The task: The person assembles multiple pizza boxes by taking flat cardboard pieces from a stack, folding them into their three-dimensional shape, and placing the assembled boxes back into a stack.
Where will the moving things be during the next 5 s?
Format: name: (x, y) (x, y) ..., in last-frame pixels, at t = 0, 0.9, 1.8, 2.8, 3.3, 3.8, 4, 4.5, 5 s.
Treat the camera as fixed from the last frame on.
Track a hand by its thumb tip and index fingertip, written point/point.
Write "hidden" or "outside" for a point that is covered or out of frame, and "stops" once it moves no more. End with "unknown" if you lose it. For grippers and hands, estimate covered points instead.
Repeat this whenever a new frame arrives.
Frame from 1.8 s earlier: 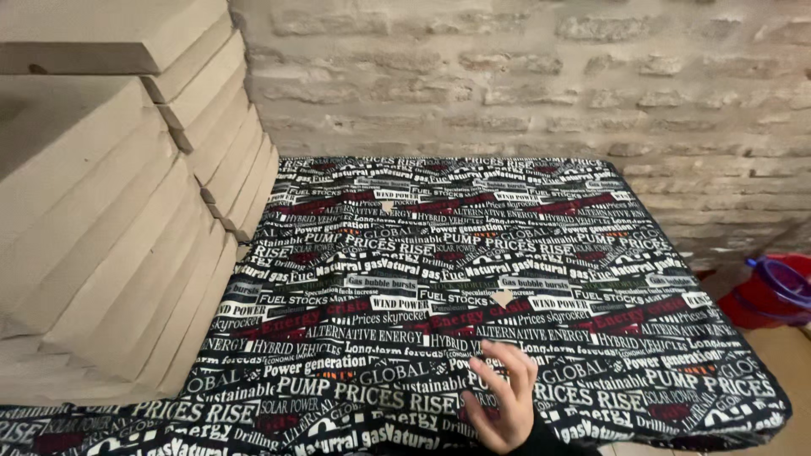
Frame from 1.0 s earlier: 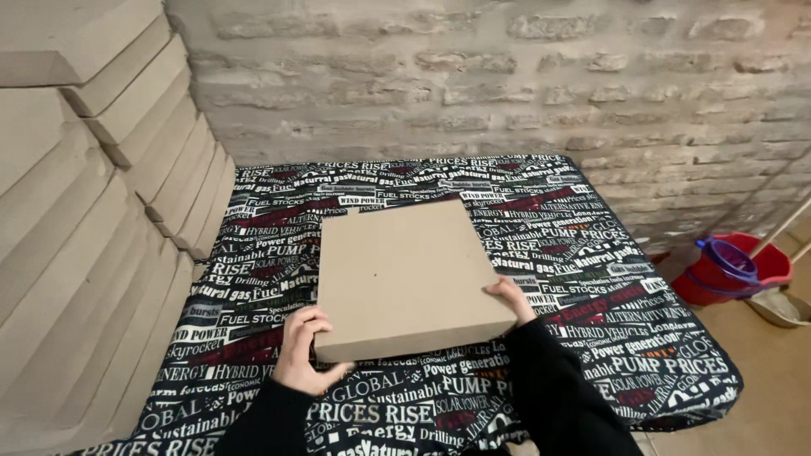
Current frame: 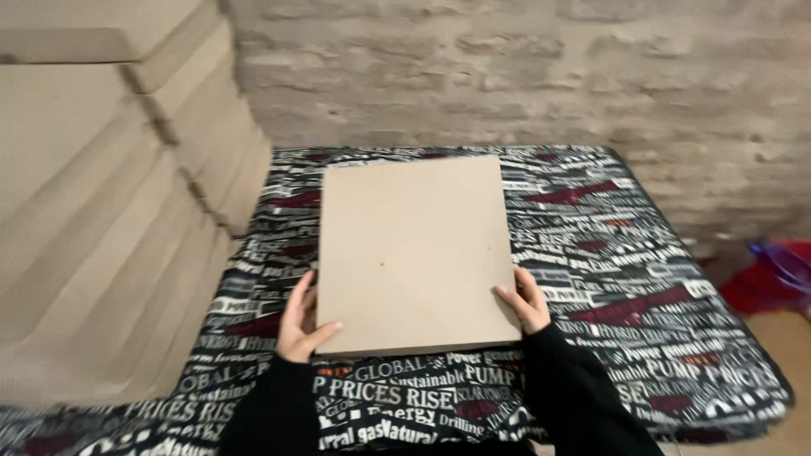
brown cardboard pizza box lid: (414, 251) (415, 259) (439, 276) (453, 270) (446, 277) (456, 311) (452, 336) (422, 285) (450, 275)
left hand: (342, 328)/(312, 272) (329, 303)/(319, 284) (388, 364)/(388, 362) (400, 355)/(388, 349) (398, 373)/(392, 369) (403, 406)/(396, 380) (354, 374)/(352, 350) (335, 357)/(333, 350) (393, 374)/(388, 368)
right hand: (496, 288)/(500, 268) (511, 260)/(553, 229) (443, 340)/(431, 338) (444, 349)/(456, 327) (445, 346)/(428, 340) (494, 378)/(499, 384) (538, 379)/(548, 399) (535, 327)/(583, 314) (432, 355)/(417, 350)

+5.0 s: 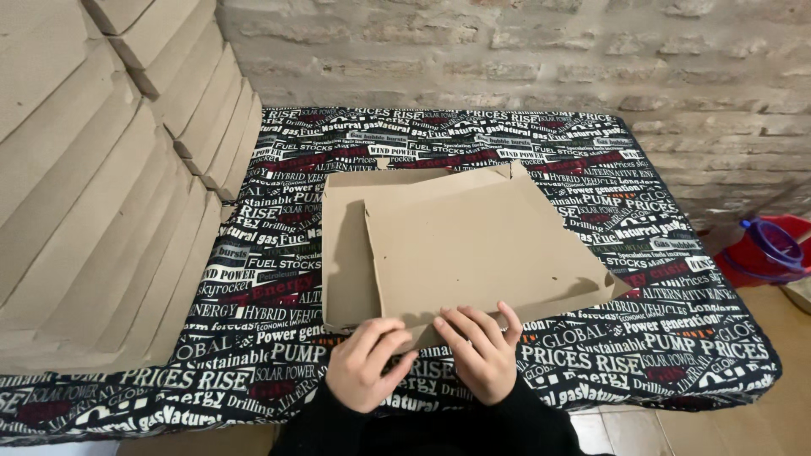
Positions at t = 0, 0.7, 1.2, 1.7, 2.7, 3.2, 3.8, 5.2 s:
brown cardboard pizza box lid: (479, 250) (473, 264) (448, 290) (464, 256) (460, 265) (495, 317) (508, 236) (590, 200)
brown cardboard pizza box base: (348, 234) (348, 234) (348, 234) (348, 234) (348, 234) (348, 234) (348, 234) (415, 257)
left hand: (410, 343)/(405, 336) (418, 378)/(413, 365) (345, 321)/(342, 320) (404, 321)/(411, 327) (398, 360)/(397, 357) (369, 331)/(394, 311) (412, 291)/(391, 305) (353, 354)/(349, 324)
right hand: (451, 328)/(437, 322) (488, 338)/(480, 348) (553, 348)/(562, 357) (466, 353)/(467, 345) (483, 335)/(483, 324) (563, 385)/(579, 387) (550, 353)/(558, 344) (612, 247)/(617, 249)

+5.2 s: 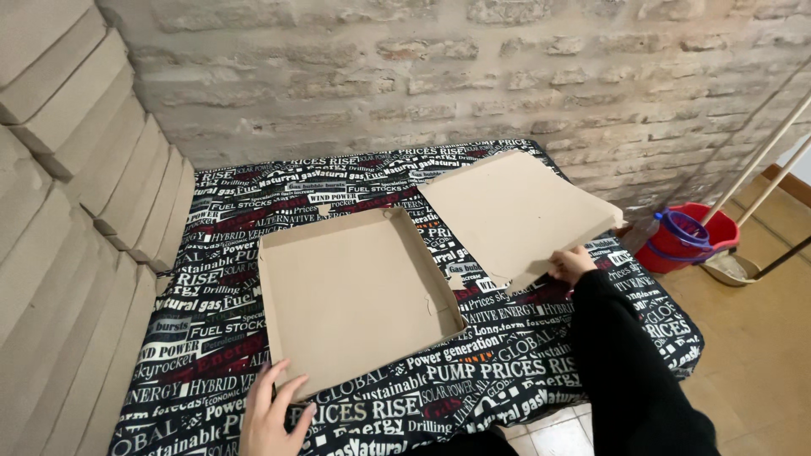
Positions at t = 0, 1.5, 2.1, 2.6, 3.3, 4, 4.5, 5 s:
brown cardboard pizza box lid: (522, 215) (493, 193) stops
brown cardboard pizza box base: (355, 298) (346, 313) (381, 294) (394, 288) (410, 322) (393, 291) (384, 286) (378, 294)
left hand: (316, 408)/(309, 377) (297, 374)/(303, 351) (343, 374)/(330, 360) (380, 382)/(370, 370) (324, 388)/(324, 377) (360, 389)/(356, 383) (364, 385)/(357, 380) (362, 403)/(360, 396)
right hand: (548, 255)/(552, 256) (459, 365)/(452, 349) (498, 329)/(504, 319) (408, 350)/(391, 344) (503, 362)/(511, 377) (415, 379)/(418, 366) (407, 361)/(390, 348) (413, 358)/(408, 365)

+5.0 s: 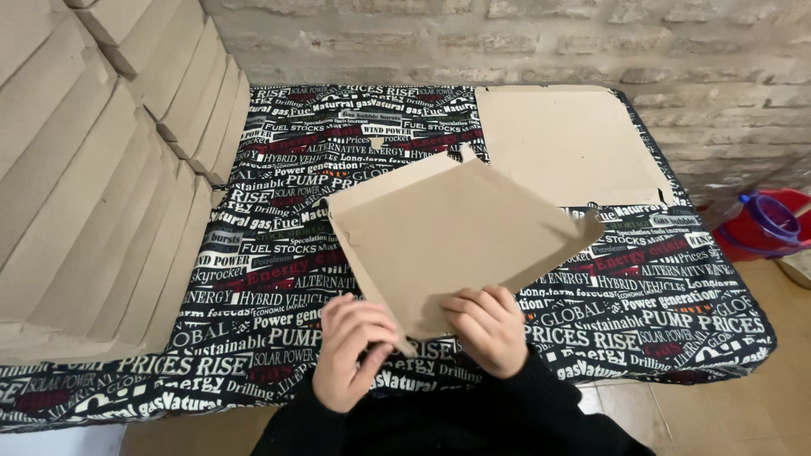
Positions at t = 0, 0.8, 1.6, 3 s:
brown cardboard pizza box base: (454, 244) (440, 250) (454, 249) (515, 268)
left hand: (398, 345)/(396, 338) (344, 336)/(330, 316) (395, 342)/(387, 346) (331, 283)/(340, 282)
right hand: (455, 311)/(448, 317) (588, 276)/(597, 265) (437, 328)/(423, 310) (638, 281)/(723, 328)

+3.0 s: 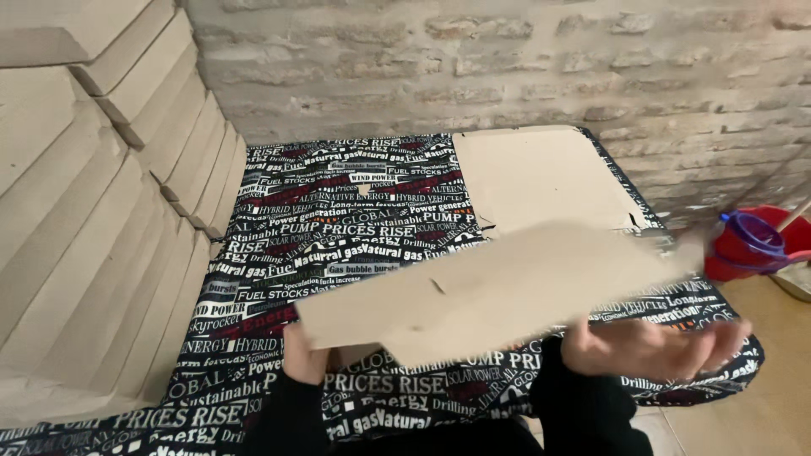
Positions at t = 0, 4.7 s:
brown cardboard pizza box base: (494, 291) (350, 195)
brown cardboard pizza box lid: (66, 28) outside
left hand: (327, 321)/(335, 320) (58, 32)/outside

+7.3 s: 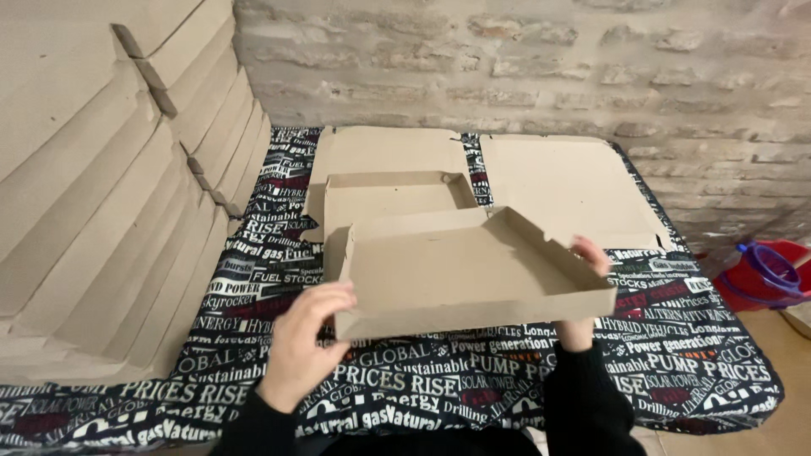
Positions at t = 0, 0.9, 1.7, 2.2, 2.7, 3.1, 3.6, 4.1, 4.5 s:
brown cardboard pizza box lid: (466, 269) (470, 294) (480, 296) (458, 273) (458, 271) (467, 312) (432, 274) (470, 281) (471, 285)
left hand: (352, 331)/(355, 298) (405, 407)/(401, 387) (344, 365)/(344, 357) (416, 386)/(419, 370) (419, 383)/(422, 380) (367, 363)/(382, 339) (339, 355)/(337, 341) (423, 395)/(420, 377) (432, 404)/(425, 401)
right hand: (546, 267)/(576, 247) (503, 357)/(497, 371) (484, 332)/(544, 383) (439, 353)/(428, 347) (447, 358)/(433, 346) (514, 376)/(513, 388) (545, 330)/(600, 330) (470, 361)/(454, 349) (467, 377)/(456, 359)

